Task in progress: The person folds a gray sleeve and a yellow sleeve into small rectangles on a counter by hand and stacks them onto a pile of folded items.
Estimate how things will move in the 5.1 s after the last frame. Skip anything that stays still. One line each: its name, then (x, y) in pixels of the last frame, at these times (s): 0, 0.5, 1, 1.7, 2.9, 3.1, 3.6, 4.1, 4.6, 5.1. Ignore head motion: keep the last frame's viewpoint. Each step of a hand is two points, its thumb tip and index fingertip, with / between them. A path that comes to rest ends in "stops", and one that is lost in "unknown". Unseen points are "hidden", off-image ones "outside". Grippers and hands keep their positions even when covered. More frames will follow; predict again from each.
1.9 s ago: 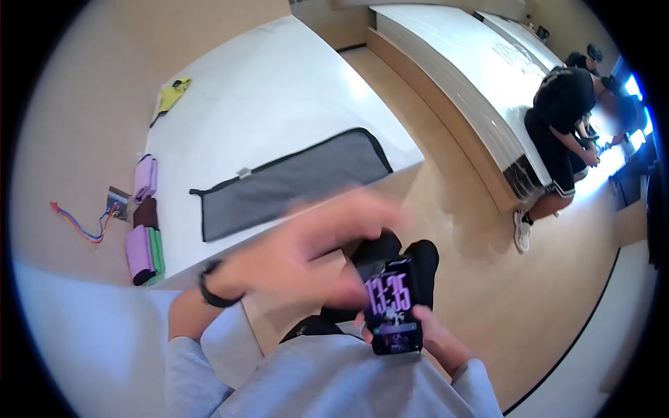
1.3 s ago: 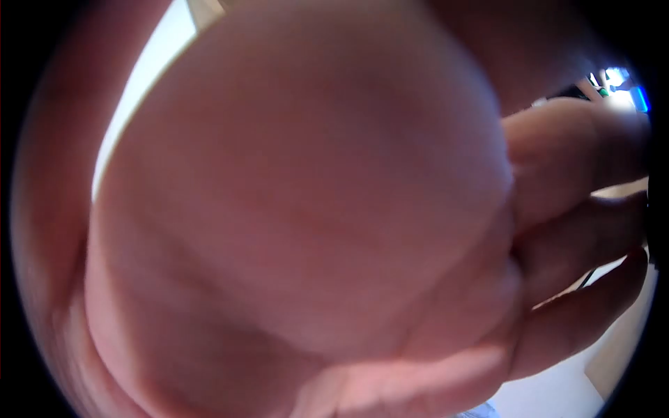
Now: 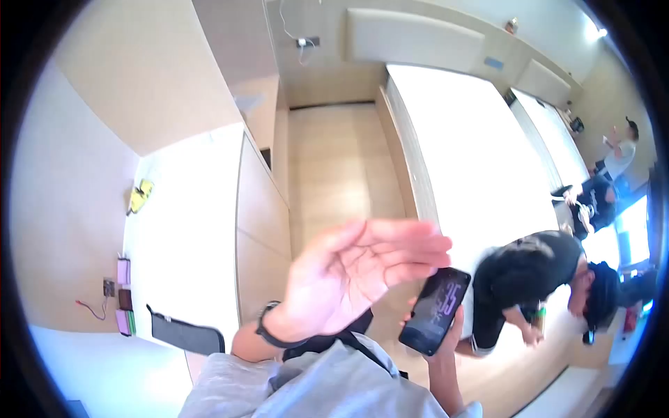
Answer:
black smartphone: (435, 310) (470, 237) (404, 135) (278, 129) (260, 136) (260, 136) (260, 136) hidden hidden hidden
gray cloth sleeve with black trim: (186, 334) (186, 334) (186, 334) (186, 334) (186, 334) (186, 334) (186, 334) (186, 334) (176, 345) (173, 340)
left hand: (447, 128)/(595, 166) (333, 158)/(340, 158) (271, 122)/(265, 124) (210, 43)/(204, 42) (337, 174)/(329, 174) (390, 225)/(381, 231) (420, 330)/(417, 328) (402, 415)/(401, 412) outside (139, 364)/(134, 356)
right hand: (517, 319)/(468, 305) (467, 228)/(463, 239) (401, 133)/(401, 137) (278, 128)/(281, 131) (342, 159)/(341, 161) (340, 167)/(339, 171) (312, 272)/(312, 276) (203, 366)/(194, 366) (194, 348)/(193, 339) (185, 330)/(181, 325)

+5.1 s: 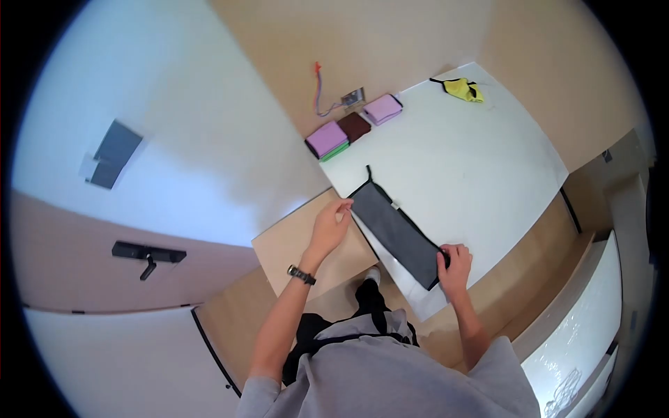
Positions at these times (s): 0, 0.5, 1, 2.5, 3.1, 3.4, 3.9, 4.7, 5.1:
gray cloth sleeve with black trim: (395, 232) (400, 240) (433, 211) (423, 224) stops
left hand: (349, 215)/(349, 201) (375, 198)/(379, 189) (376, 190)/(378, 184) (370, 203)/(375, 199) (374, 204)/(370, 198) (376, 207)/(381, 203) (377, 202)/(381, 195) (371, 197)/(377, 195) (369, 198)/(372, 194)
right hand: (441, 256)/(444, 250) (442, 268)/(448, 263) (467, 262)/(469, 256) (456, 269)/(459, 263) (461, 261)/(464, 258) (462, 260)/(465, 258) (462, 261)/(465, 257) (460, 268)/(461, 264) (451, 275)/(455, 270)

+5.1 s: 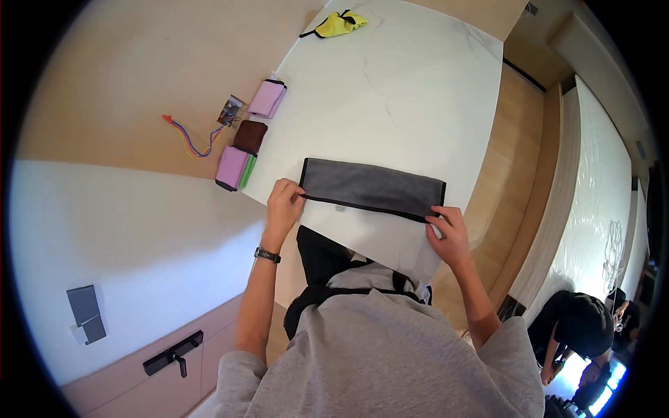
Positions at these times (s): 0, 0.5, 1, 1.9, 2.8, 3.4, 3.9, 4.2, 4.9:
left hand: (301, 197)/(301, 192) (317, 193)/(318, 177) (329, 195)/(323, 167) (346, 214)/(334, 183) (340, 235)/(330, 203) (347, 244)/(345, 218) (349, 249)/(354, 217) (324, 244)/(341, 226) (361, 247)/(368, 236)
right hand: (431, 225)/(431, 219) (416, 216)/(416, 207) (395, 206)/(399, 178) (425, 181)/(427, 154) (382, 148)/(380, 122) (437, 165)/(440, 153) (424, 152)/(432, 150) (414, 142)/(419, 137) (385, 252)/(377, 239)

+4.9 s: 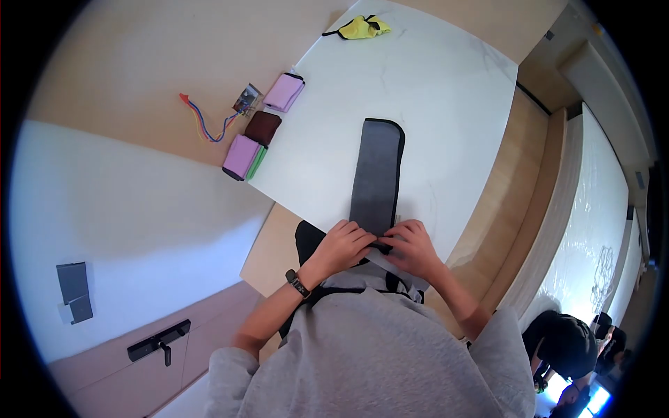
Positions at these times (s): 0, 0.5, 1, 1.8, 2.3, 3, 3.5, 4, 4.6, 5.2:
left hand: (365, 249)/(373, 239) (357, 232)/(356, 225) (363, 221)/(364, 216) (367, 227)/(368, 215) (364, 215)/(363, 200) (360, 217)/(356, 200) (359, 212)/(357, 200) (360, 217)/(360, 197) (368, 227)/(365, 197) (360, 210)/(366, 195)
right hand: (388, 256)/(382, 242) (395, 235)/(398, 228) (393, 227)/(394, 216) (393, 226)/(393, 213) (391, 214)/(396, 206) (392, 214)/(394, 204) (394, 213)/(395, 203) (394, 217)/(395, 206) (389, 230)/(393, 202) (396, 174)/(400, 157)

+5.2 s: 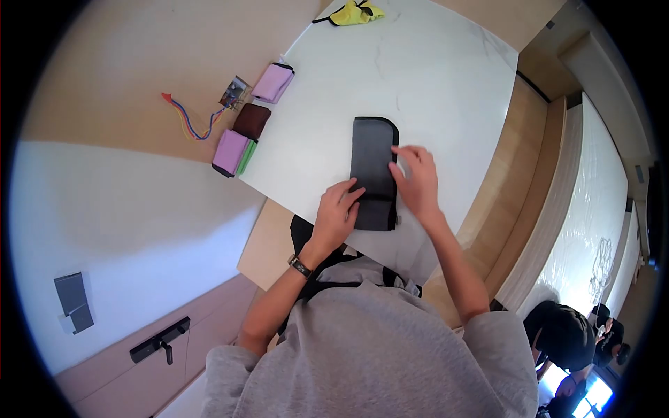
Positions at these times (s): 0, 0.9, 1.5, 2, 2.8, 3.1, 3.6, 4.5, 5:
gray cloth sleeve with black trim: (374, 173) (368, 203) stops
left hand: (354, 204)/(360, 189) (349, 175)/(357, 159) (347, 191)/(350, 185) (354, 197)/(356, 189) (352, 192)/(354, 189) (353, 195)/(358, 186) (353, 189)/(358, 180) (360, 209)/(364, 178) (344, 223)/(342, 208)
right hand: (392, 166)/(395, 149) (378, 175)/(376, 165) (392, 191)/(387, 183) (393, 192)/(385, 183) (396, 193)/(388, 183) (399, 194)/(389, 185) (394, 194)/(387, 185) (385, 205)/(379, 186) (388, 222)/(392, 209)

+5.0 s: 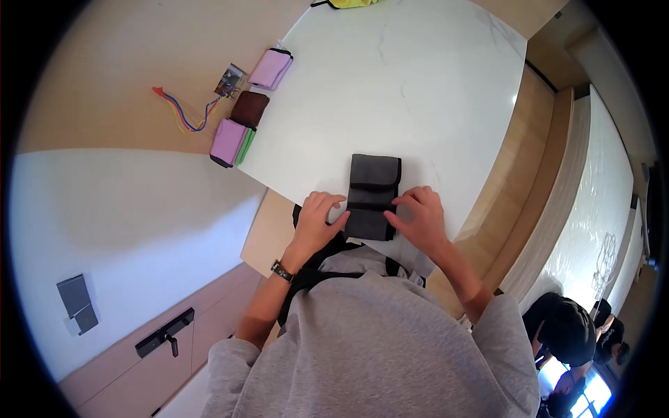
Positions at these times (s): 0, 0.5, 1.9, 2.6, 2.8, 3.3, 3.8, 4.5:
left hand: (346, 213)/(344, 198) (352, 212)/(347, 205) (367, 225)/(366, 198) (358, 232)/(356, 206) (354, 231)/(353, 210) (354, 234)/(351, 216) (366, 237)/(363, 206) (355, 216)/(358, 205)
right hand: (391, 213)/(396, 200) (387, 213)/(394, 206) (390, 198)/(395, 191) (393, 204)/(397, 196) (393, 204)/(397, 196) (392, 208)/(397, 198) (372, 243)/(371, 213) (387, 214)/(384, 205)

